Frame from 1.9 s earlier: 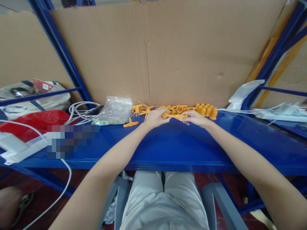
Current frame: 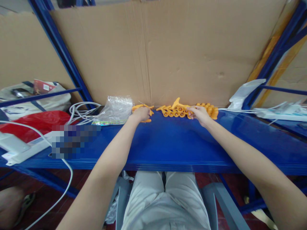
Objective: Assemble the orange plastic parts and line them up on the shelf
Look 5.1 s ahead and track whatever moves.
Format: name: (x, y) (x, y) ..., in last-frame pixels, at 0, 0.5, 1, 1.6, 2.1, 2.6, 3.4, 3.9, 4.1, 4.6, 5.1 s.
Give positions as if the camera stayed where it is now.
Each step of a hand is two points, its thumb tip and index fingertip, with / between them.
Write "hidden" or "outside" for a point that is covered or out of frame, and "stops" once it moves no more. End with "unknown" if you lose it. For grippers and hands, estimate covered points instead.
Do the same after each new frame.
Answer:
orange T-handle corkscrew: (146, 119) (158, 121) (157, 122) (157, 122) (158, 121) (158, 121) (159, 122) (160, 122) (163, 122) (165, 119) (167, 115)
orange plastic sleeve: hidden hidden hidden hidden hidden (204, 112) (200, 116) (193, 116) (189, 116) (183, 117) (178, 114)
left hand: (146, 117)/(148, 116) (154, 123)/(159, 126) (153, 124)/(159, 125) (155, 124)/(159, 125) (154, 124)/(159, 125) (154, 124)/(159, 125) (156, 122)/(161, 122) (154, 124)/(155, 124) (157, 123)/(159, 122) (160, 121)/(161, 120) (162, 117)/(164, 114)
right hand: (184, 107)/(189, 111) (183, 101)/(186, 104) (178, 104)/(180, 104) (169, 108)/(173, 107) (185, 105)/(186, 103) (204, 112)/(203, 109) (199, 113)/(199, 114) (195, 118)/(191, 114) (190, 118)/(186, 116) (184, 120)/(179, 116) (178, 116)/(174, 113)

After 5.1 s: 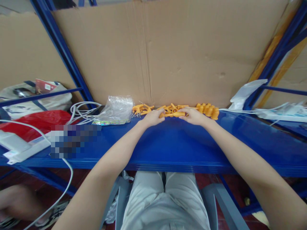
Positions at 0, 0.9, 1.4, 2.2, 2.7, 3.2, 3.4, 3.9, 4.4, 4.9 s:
orange T-handle corkscrew: (167, 115) (167, 115) (168, 116) (167, 115) (166, 115) (166, 116) (166, 115) (166, 116) (175, 99) (169, 101)
orange plastic sleeve: (179, 114) (178, 115) (177, 116) (177, 115) (176, 115) (176, 115) (176, 115) (176, 116) (186, 101) (174, 102)
left hand: (162, 118)/(165, 114) (162, 118)/(163, 114) (162, 118)/(164, 115) (162, 118)/(163, 115) (161, 118)/(162, 115) (162, 118)/(162, 115) (162, 118)/(163, 115) (162, 118)/(163, 116) (150, 116)/(152, 112) (148, 116)/(150, 111)
right hand: (178, 116)/(174, 113) (178, 119)/(177, 113) (177, 109)/(183, 119) (178, 108)/(179, 120) (176, 114)/(177, 117) (176, 118)/(176, 114) (176, 114)/(178, 118) (176, 113)/(180, 118) (181, 103)/(186, 99) (173, 104)/(172, 101)

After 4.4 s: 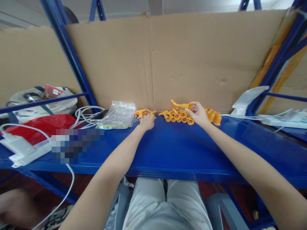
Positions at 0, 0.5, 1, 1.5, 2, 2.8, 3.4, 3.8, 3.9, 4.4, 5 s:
orange T-handle corkscrew: (177, 105) (171, 107) (171, 111) hidden hidden hidden hidden hidden hidden hidden hidden
orange plastic sleeve: (188, 106) (176, 107) (177, 113) hidden hidden hidden hidden hidden hidden hidden hidden
orange T-handle corkscrew: hidden hidden hidden hidden (153, 112) (161, 121) (161, 126) (162, 126) (162, 126) (162, 127) (165, 130)
left hand: (152, 121)/(154, 117) (150, 121)/(152, 116) (149, 120)/(154, 118) (149, 118)/(153, 116) (150, 110)/(154, 107) (156, 117)/(158, 114) (158, 122)/(160, 121) (158, 123)/(162, 121) (160, 123)/(162, 121) (163, 123)/(163, 123) (162, 127)/(165, 128)
right hand: (183, 109)/(188, 104) (175, 109)/(174, 106) (174, 114)/(172, 112) (182, 116)/(181, 110) (189, 119)/(186, 115) (176, 127)/(171, 122) (175, 127)/(171, 123) (173, 126)/(170, 124) (173, 127)/(170, 124) (183, 120)/(181, 123) (208, 118)/(211, 116)

